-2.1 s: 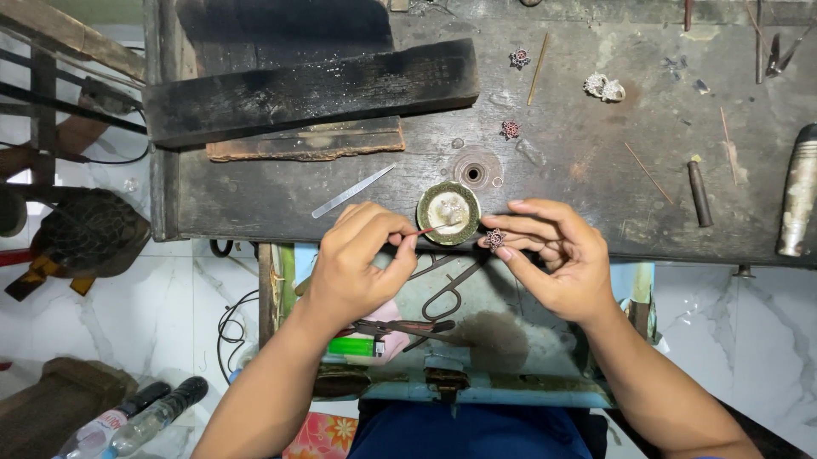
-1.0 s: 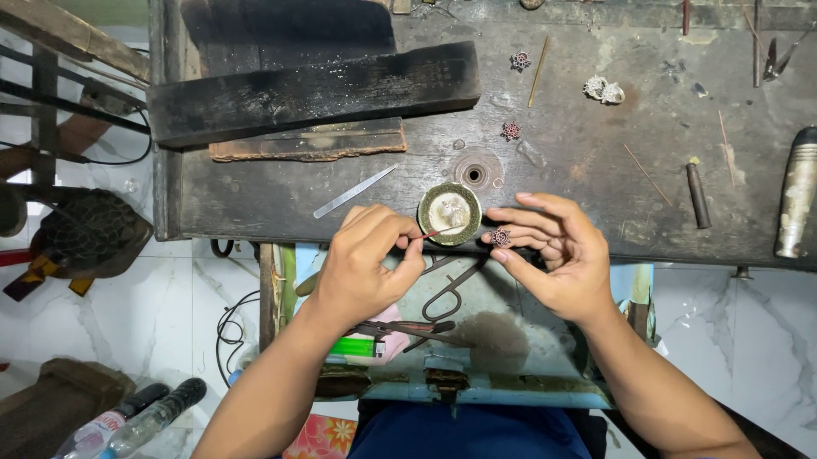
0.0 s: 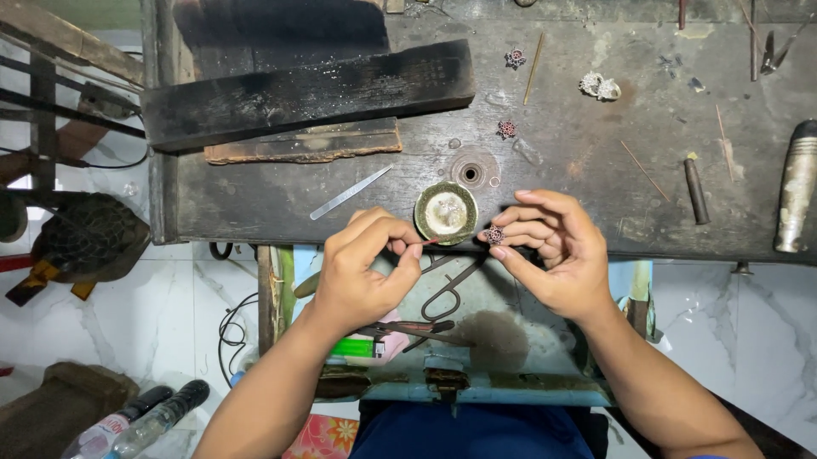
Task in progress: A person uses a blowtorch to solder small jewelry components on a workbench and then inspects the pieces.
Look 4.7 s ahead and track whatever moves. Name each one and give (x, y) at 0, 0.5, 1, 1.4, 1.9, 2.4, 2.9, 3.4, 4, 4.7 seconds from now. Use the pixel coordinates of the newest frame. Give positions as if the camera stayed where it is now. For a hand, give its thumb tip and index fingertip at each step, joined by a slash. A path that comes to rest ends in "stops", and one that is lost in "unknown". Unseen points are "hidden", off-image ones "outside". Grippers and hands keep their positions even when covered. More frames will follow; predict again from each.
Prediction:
thin red-handled brush: (440, 240) (458, 251) (459, 252) (459, 251) (459, 252) (457, 251) (459, 252) (459, 252) (449, 250) (426, 220)
small copper filigree flower ornament: (494, 235) (489, 238) (487, 239) (487, 240) (487, 241) (488, 241) (487, 243) (487, 242) (488, 243) (486, 258)
left hand: (417, 245)/(415, 250) (427, 253)/(423, 260) (429, 253)/(427, 260) (430, 253)/(428, 260) (430, 253)/(429, 260) (429, 253)/(427, 260) (429, 253)/(429, 260) (429, 255)/(429, 260) (419, 249)/(419, 256) (402, 232)/(400, 224)
right hand: (495, 250)/(520, 192) (494, 252)/(518, 194) (494, 253)/(517, 195) (495, 253)/(516, 196) (494, 255)/(515, 197) (495, 255)/(516, 197) (495, 255)/(516, 198) (495, 256)/(516, 199) (496, 256)/(516, 199) (494, 271)/(514, 213)

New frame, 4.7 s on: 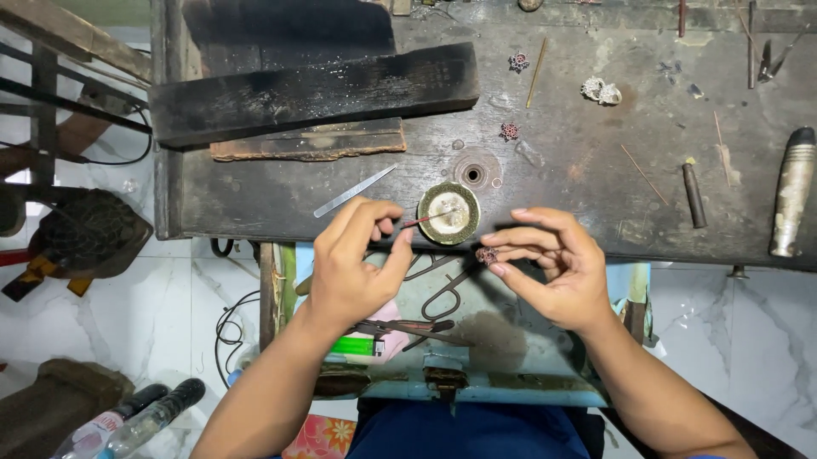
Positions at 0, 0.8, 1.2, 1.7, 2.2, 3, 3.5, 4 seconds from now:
small copper filigree flower ornament: (486, 256) (476, 291) (476, 293) (475, 293) (476, 294) (474, 284) (476, 281) (475, 288)
left hand: (405, 229)/(403, 220) (460, 299)/(463, 283) (462, 300)/(467, 284) (463, 300)/(466, 286) (463, 300)/(467, 286) (461, 288)/(467, 278) (467, 292)/(468, 275) (465, 299)/(470, 282)
right hand: (494, 269)/(515, 212) (482, 305)/(500, 247) (474, 301)/(489, 243) (477, 300)/(492, 243) (479, 302)/(494, 244) (487, 298)/(502, 238) (484, 299)/(500, 239) (484, 300)/(493, 243)

